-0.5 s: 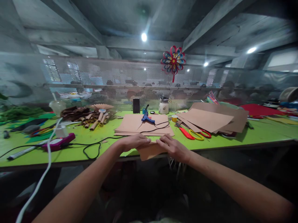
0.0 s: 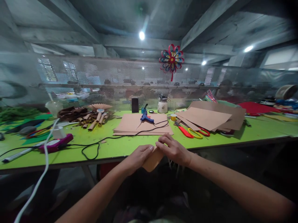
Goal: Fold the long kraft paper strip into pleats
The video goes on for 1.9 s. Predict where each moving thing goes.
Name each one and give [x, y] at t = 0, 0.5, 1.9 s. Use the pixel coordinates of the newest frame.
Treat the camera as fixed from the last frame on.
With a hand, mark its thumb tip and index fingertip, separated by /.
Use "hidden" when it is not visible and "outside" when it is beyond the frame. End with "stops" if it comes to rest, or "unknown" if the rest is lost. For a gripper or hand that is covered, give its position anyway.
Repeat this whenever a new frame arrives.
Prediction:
folded kraft paper strip: [153, 159] [156, 158] [149, 174]
left hand: [156, 148]/[156, 155] [155, 150]/[154, 157] [143, 169]/[140, 177]
right hand: [162, 148]/[156, 147] [165, 148]/[159, 138] [159, 163]/[156, 166]

